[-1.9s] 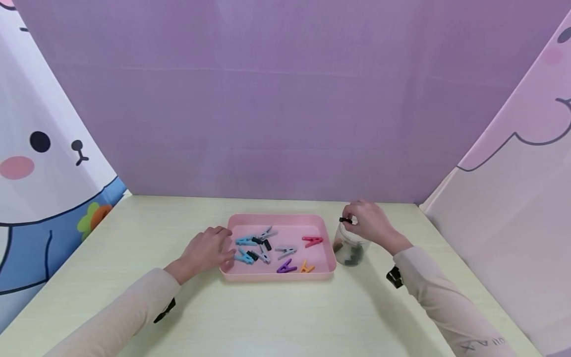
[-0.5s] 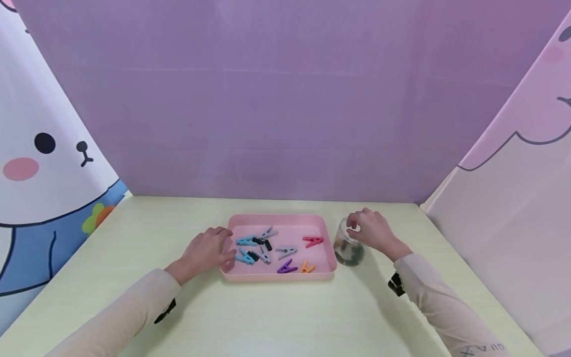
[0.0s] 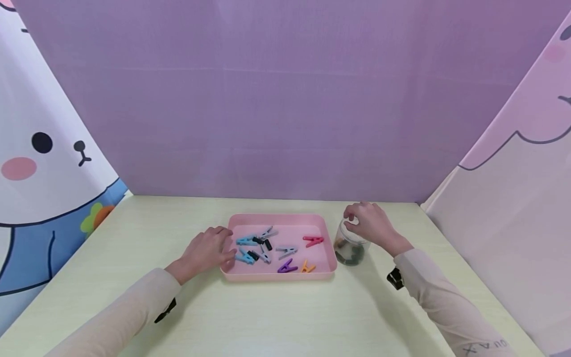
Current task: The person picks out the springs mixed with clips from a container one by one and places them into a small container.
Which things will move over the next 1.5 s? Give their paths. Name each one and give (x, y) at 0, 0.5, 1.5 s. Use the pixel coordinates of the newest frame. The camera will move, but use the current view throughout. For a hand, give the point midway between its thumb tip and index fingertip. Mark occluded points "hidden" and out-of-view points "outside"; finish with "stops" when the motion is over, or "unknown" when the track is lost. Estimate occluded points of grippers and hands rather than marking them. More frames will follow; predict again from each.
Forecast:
right hand: (344, 222) (322, 224) (280, 243)

